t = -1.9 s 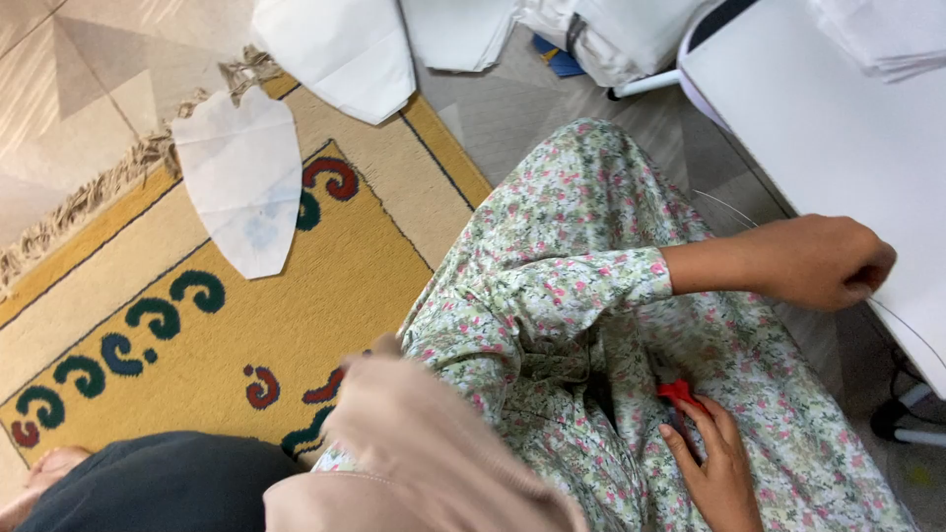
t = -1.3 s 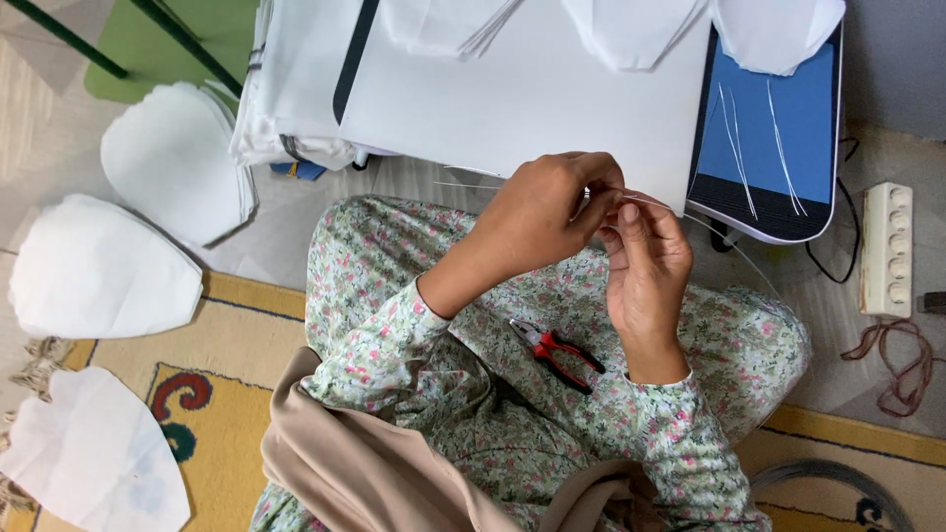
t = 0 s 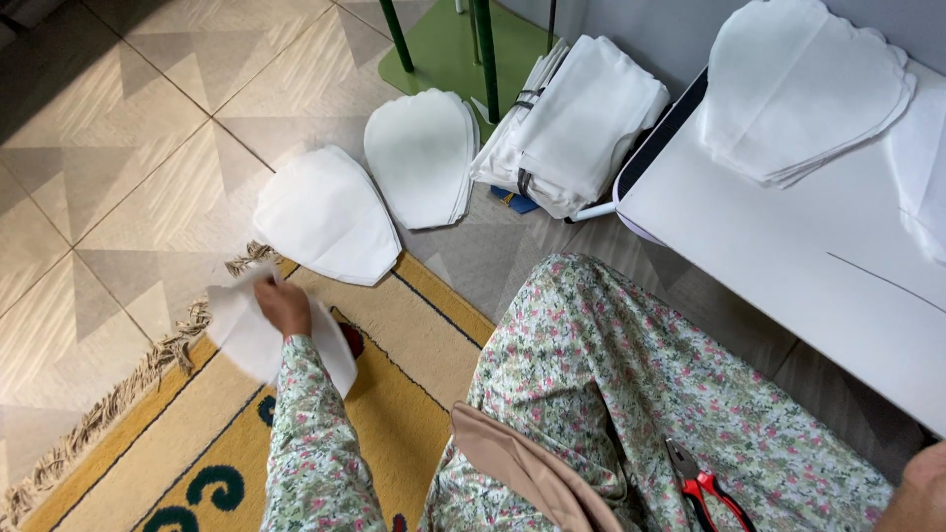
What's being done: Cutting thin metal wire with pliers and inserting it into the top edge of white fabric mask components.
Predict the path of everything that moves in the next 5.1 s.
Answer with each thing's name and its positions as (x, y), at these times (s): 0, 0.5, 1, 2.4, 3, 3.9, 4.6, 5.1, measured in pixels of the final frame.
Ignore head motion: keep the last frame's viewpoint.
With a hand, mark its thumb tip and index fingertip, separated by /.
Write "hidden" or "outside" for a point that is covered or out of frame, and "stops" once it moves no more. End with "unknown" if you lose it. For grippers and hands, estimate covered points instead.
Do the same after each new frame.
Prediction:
red and black pliers: (699, 486) (699, 486) (699, 486) (699, 486) (699, 486) (699, 486) (697, 488) outside
white petal-shaped fabric piece: (273, 337) (313, 217) (328, 221) stops
left hand: (282, 284)/(276, 280) (331, 171)/(320, 158) (386, 166)/(383, 151) outside outside outside outside outside

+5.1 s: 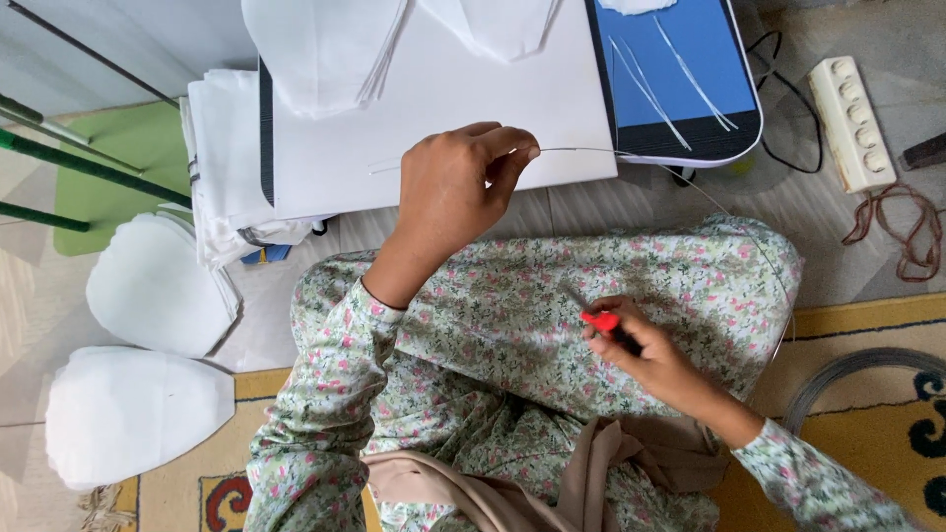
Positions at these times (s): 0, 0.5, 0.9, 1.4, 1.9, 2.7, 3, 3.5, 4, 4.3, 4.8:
red and black pliers: (600, 321) (654, 246) (656, 206) (661, 204) (678, 196) (670, 196) (670, 193) (672, 198) (649, 181) (610, 137) (604, 164)
long thin metal wire: (550, 149) (594, 131) (627, 140) (631, 130) (645, 142) (642, 148) (640, 150) (639, 152) (621, 144) (584, 104) (580, 126)
left hand: (523, 156)/(532, 153) (568, 137)/(578, 137) (595, 152)/(609, 145) (598, 140)/(612, 136) (624, 152)/(621, 148) (614, 165)/(618, 154) (616, 175)/(620, 153) (614, 178)/(618, 157) (600, 159)/(599, 152) (559, 111)/(566, 112) (557, 132)/(566, 133)
right hand: (592, 350)/(589, 342) (659, 271)/(629, 281) (650, 228)/(639, 212) (655, 224)/(637, 232) (677, 225)/(659, 201) (670, 228)/(658, 211) (669, 229)/(662, 197) (669, 229)/(661, 211) (637, 192)/(614, 209) (583, 144)/(576, 175) (575, 171)/(585, 197)

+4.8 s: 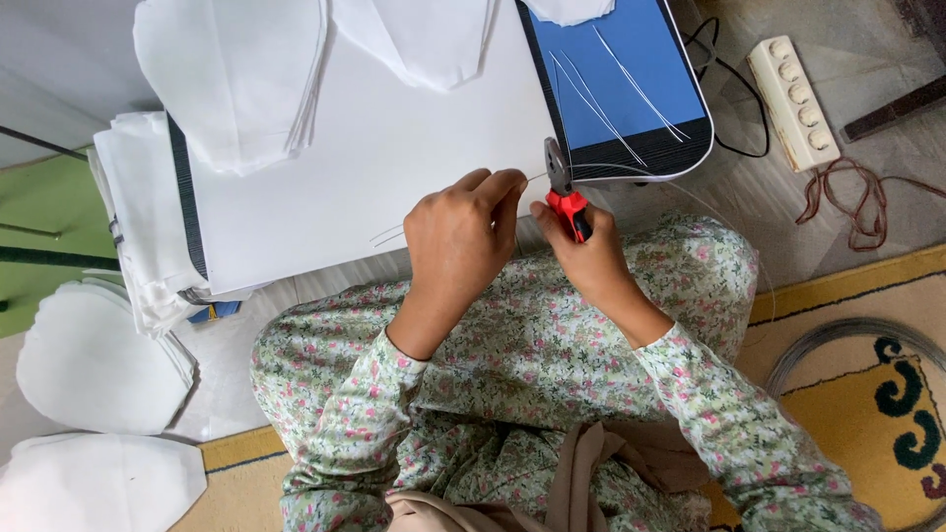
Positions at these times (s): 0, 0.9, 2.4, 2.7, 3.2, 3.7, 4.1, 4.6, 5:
red and black pliers: (565, 201) (540, 240) (599, 249) (585, 279) (560, 349) (564, 342) stops
long thin metal wire: (535, 177) (507, 237) (583, 206) (584, 197) (590, 181) (575, 180) (611, 173) (709, 141) (694, 186)
left hand: (511, 187)/(521, 186) (477, 251)/(494, 248) (555, 208)/(568, 205) (558, 207)/(569, 200) (557, 188)/(571, 182) (550, 174)/(560, 187) (574, 168)/(581, 173) (654, 161)/(675, 166) (658, 152)/(669, 147)
right hand: (535, 207)/(549, 231) (515, 264)/(526, 287) (602, 273)/(594, 269) (585, 312)/(583, 309) (570, 341)/(553, 321) (646, 220)/(642, 184) (663, 205)/(644, 176) (738, 167)/(715, 152) (688, 155)/(694, 144)

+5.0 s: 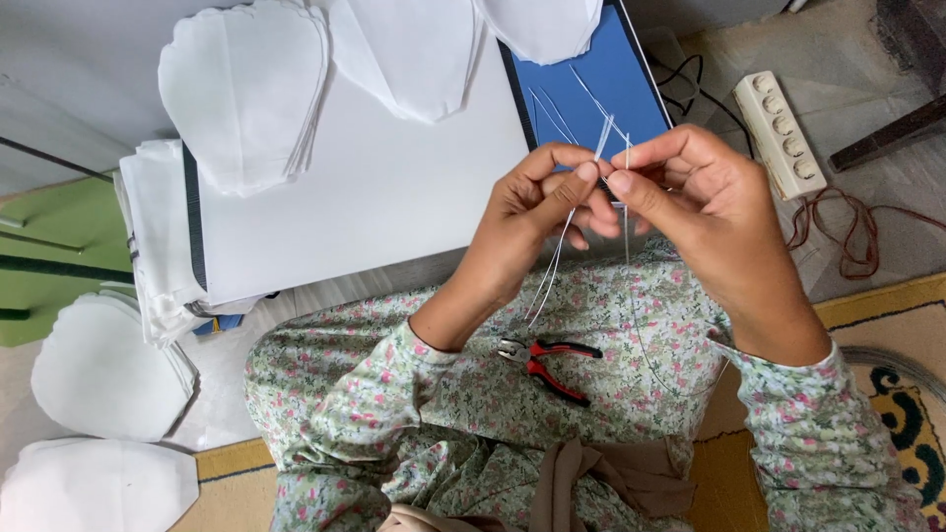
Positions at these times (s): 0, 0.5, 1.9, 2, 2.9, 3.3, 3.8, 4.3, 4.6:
long thin metal wire: (627, 207) (680, 192) (573, 214) (555, 226) (520, 247) (520, 248) (513, 258) (520, 262) (504, 264)
pair of short wires: (556, 120) (556, 120) (556, 120) (556, 120) (580, 114) (591, 105) (586, 125) stops
pair of short wires: (597, 105) (597, 105) (597, 105) (597, 105) (597, 105) (597, 105) (623, 113) stops
short thin wire: (535, 123) (535, 123) (535, 123) (535, 123) (535, 123) (535, 123) (535, 123) (535, 123) (557, 138)
left hand: (588, 176)/(603, 172) (479, 112)/(482, 111) (571, 196)/(587, 205) (548, 205)/(562, 212) (518, 231)/(533, 239) (517, 235)/(531, 242) (509, 242)/(524, 249) (516, 246)/(530, 253) (501, 249)/(516, 256)
right hand: (619, 180)/(626, 170) (672, 142)/(678, 130) (575, 108)/(569, 115) (601, 112)/(607, 102) (601, 140)/(604, 138) (606, 130)/(610, 129) (657, 142)/(656, 134) (560, 162)/(581, 159) (562, 158)/(574, 155)

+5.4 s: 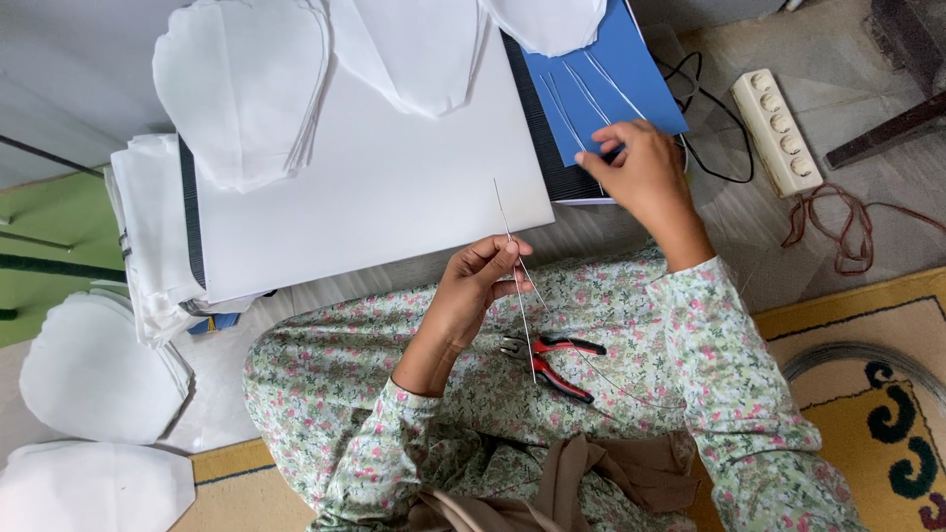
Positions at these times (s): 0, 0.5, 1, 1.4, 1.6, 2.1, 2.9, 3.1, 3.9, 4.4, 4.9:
long thin metal wire: (517, 257) (529, 244) (545, 258) (548, 245) (558, 232) (524, 240) (526, 247) (524, 248) (542, 229) (528, 210) (527, 205)
short thin wire: (571, 130) (560, 153) stops
left hand: (513, 245)/(527, 252) (532, 239)/(545, 245) (550, 251)/(561, 258) (547, 243)/(563, 242) (514, 225)/(529, 216) (526, 216)/(539, 207) (530, 231)/(539, 224) (534, 230)/(539, 223) (538, 210)/(543, 192) (517, 180)/(522, 169) (503, 162)/(509, 153)
right hand: (587, 158)/(596, 143) (541, 228)/(536, 224) (537, 235)/(538, 229) (542, 216)/(539, 215) (554, 209)/(552, 206) (531, 250)/(533, 244) (512, 212)/(510, 196) (511, 214)/(512, 201) (543, 181)/(519, 162) (538, 230)/(538, 228) (539, 223)/(528, 225)

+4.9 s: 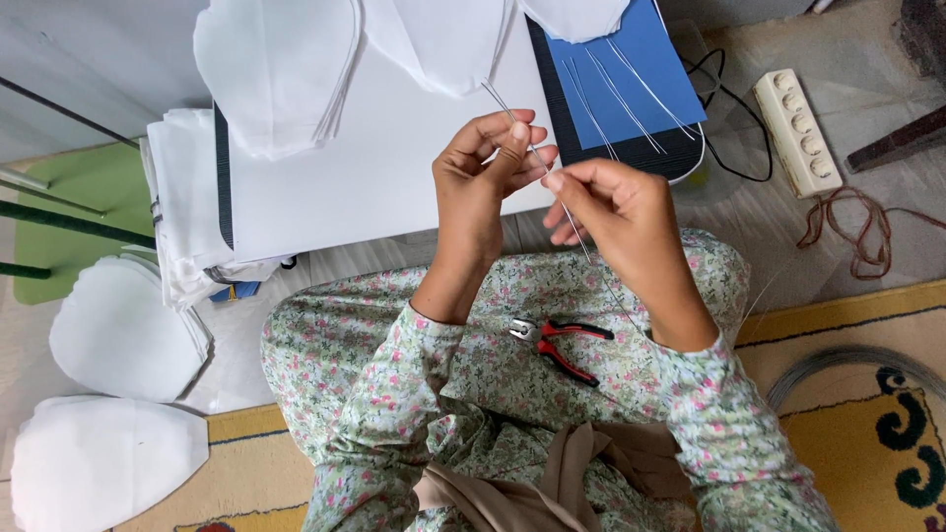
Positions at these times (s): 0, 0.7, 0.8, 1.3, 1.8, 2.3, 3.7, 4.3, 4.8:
long thin metal wire: (544, 166) (541, 179) (539, 182) (559, 171) (561, 198) (526, 153) (370, 232) (415, 209) (427, 205)
left hand: (523, 122)/(529, 115) (505, 117)/(513, 109) (500, 115)/(508, 107) (505, 121)/(498, 84) (561, 193)/(556, 197) (494, 143)/(501, 152) (331, 243)/(342, 244) (386, 203)/(389, 212) (403, 202)/(399, 212)
right hand: (554, 182)/(543, 186) (565, 219)/(550, 201) (564, 226)/(551, 213) (584, 208)/(572, 198) (575, 215)/(565, 208) (697, 262)/(686, 256) (566, 230)/(563, 212) (569, 377)/(588, 340) (570, 382)/(575, 342)

